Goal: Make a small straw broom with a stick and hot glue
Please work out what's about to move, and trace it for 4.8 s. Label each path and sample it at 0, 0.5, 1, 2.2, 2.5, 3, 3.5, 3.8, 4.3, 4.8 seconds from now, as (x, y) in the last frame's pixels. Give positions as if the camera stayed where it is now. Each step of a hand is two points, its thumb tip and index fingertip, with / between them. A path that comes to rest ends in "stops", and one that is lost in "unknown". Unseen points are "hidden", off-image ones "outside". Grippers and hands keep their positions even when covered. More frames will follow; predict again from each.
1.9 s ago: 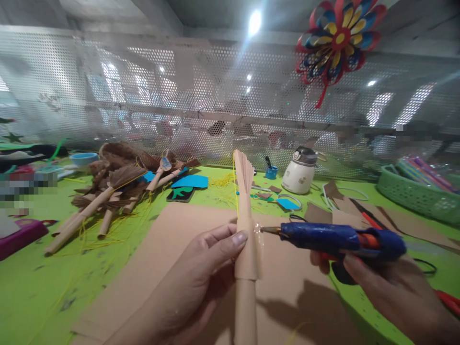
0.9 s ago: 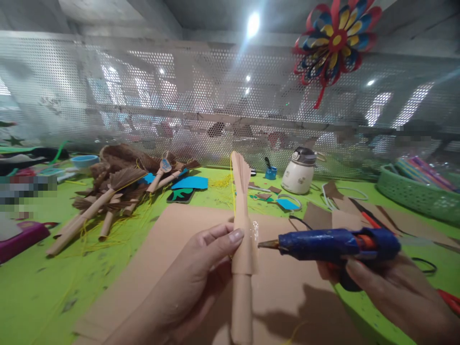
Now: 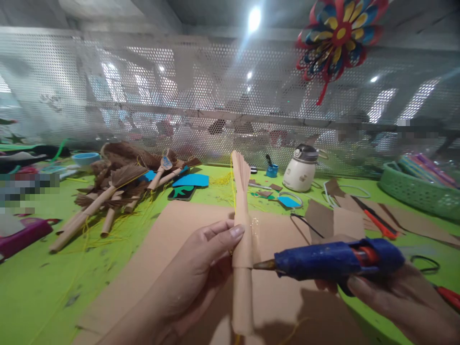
small brown paper broom with yellow string: (242, 240) (242, 238) (228, 218) (233, 219) (233, 202) (235, 212) (238, 216) (239, 217) (238, 220) (237, 221)
blue hot glue gun: (338, 261) (339, 259) (342, 237) (280, 277) (369, 331) stops
left hand: (251, 235)/(261, 224) (253, 232)/(263, 227) (238, 220)/(246, 217) (248, 234)/(243, 232) (245, 233)/(243, 221) (254, 247)/(248, 236) (257, 253)/(250, 245) (256, 253)/(251, 243) (256, 252)/(249, 243) (254, 251)/(244, 247)
right hand: (338, 272)/(326, 276) (338, 284)/(322, 260) (341, 247)/(322, 245) (282, 249)/(276, 246) (244, 253)/(245, 245) (251, 259)/(253, 249) (255, 270)/(262, 258) (256, 274)/(256, 253) (257, 264)/(253, 253) (248, 261)/(252, 261)

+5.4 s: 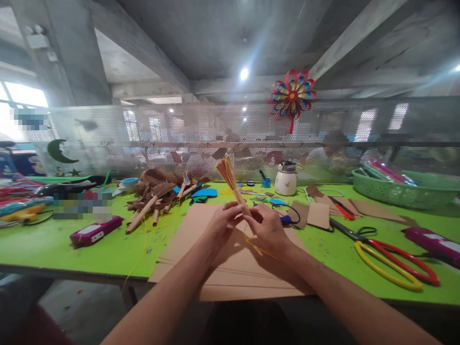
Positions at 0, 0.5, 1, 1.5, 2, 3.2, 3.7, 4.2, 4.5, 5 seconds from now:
right hand: (246, 217)/(246, 217) (244, 219)/(242, 214) (243, 220)/(240, 216) (244, 221)/(240, 217) (245, 223)/(241, 223) (241, 222)/(243, 229) (241, 222)/(244, 230) stops

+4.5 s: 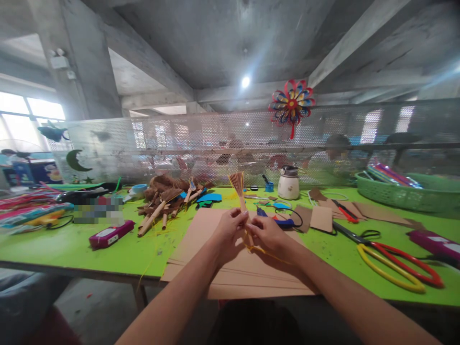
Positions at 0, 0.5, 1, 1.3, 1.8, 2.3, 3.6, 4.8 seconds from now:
small brown paper broom with yellow string: (243, 208) (243, 207) (244, 207) (244, 207) (244, 207) (234, 204) stops
left hand: (251, 214)/(249, 215) (251, 214)/(248, 215) (251, 215)/(252, 216) (252, 214)/(251, 216) (253, 214)/(252, 216) (241, 205)/(239, 205) stops
right hand: (245, 225)/(252, 234) (246, 225)/(251, 234) (247, 226)/(250, 233) (246, 226)/(252, 234) (246, 225)/(251, 232) (242, 230)/(243, 230) (242, 231)/(248, 236) (247, 226)/(244, 236)

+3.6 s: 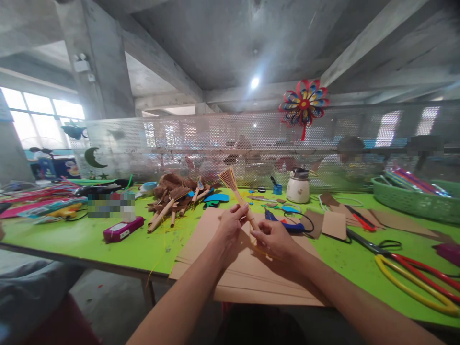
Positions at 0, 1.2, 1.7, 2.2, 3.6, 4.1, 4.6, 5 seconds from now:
left hand: (250, 206)/(248, 206) (250, 206)/(251, 205) (249, 207)/(251, 205) (244, 202)/(241, 201) (239, 201)/(238, 202) (237, 199)/(239, 200) unknown
right hand: (251, 233)/(256, 238) (257, 228)/(253, 237) (259, 229)/(255, 239) (258, 221)/(258, 223) (261, 221)/(264, 233) (264, 220)/(264, 225) (257, 232)/(262, 237) (257, 236)/(260, 237)

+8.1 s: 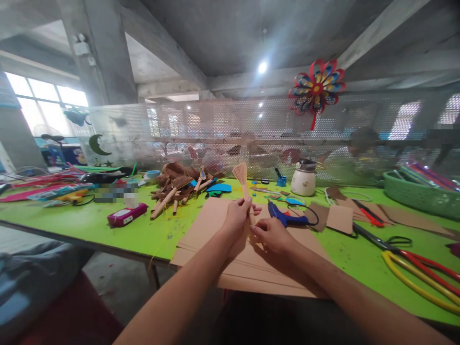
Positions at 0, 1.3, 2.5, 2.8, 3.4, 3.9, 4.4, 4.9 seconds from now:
small brown paper broom with yellow string: (247, 198) (244, 196) (267, 193) (257, 187) (242, 186) (224, 189) (239, 204) (239, 200)
left hand: (254, 199)/(255, 203) (246, 199)/(250, 202) (268, 206)/(272, 205) (261, 199)/(262, 198) (245, 190)/(246, 192) (226, 190)/(228, 192) (241, 200)/(242, 202) (240, 200)/(241, 201)
right hand: (250, 229)/(256, 239) (255, 226)/(255, 236) (277, 192)/(269, 199) (255, 214)/(250, 201) (250, 231)/(249, 237) (249, 248)/(249, 260) outside/(271, 343) (273, 243)/(275, 253)

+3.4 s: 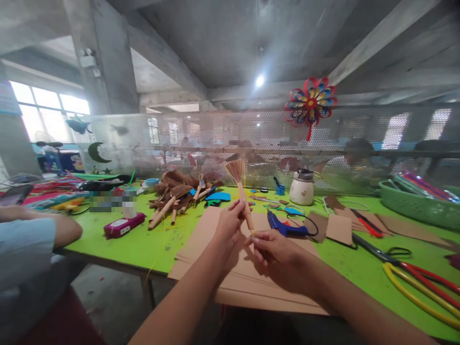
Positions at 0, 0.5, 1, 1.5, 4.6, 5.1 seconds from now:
small brown paper broom with yellow string: (243, 196) (225, 199) (239, 213) (239, 209) hidden hidden
left hand: (246, 200)/(246, 202) (227, 200)/(229, 201) (241, 209)/(243, 212) (241, 210)/(242, 211) unknown
right hand: (251, 243)/(250, 248) (251, 261)/(251, 273) outside (275, 255)/(276, 265) (317, 230)/(319, 233) (334, 220)/(329, 222)

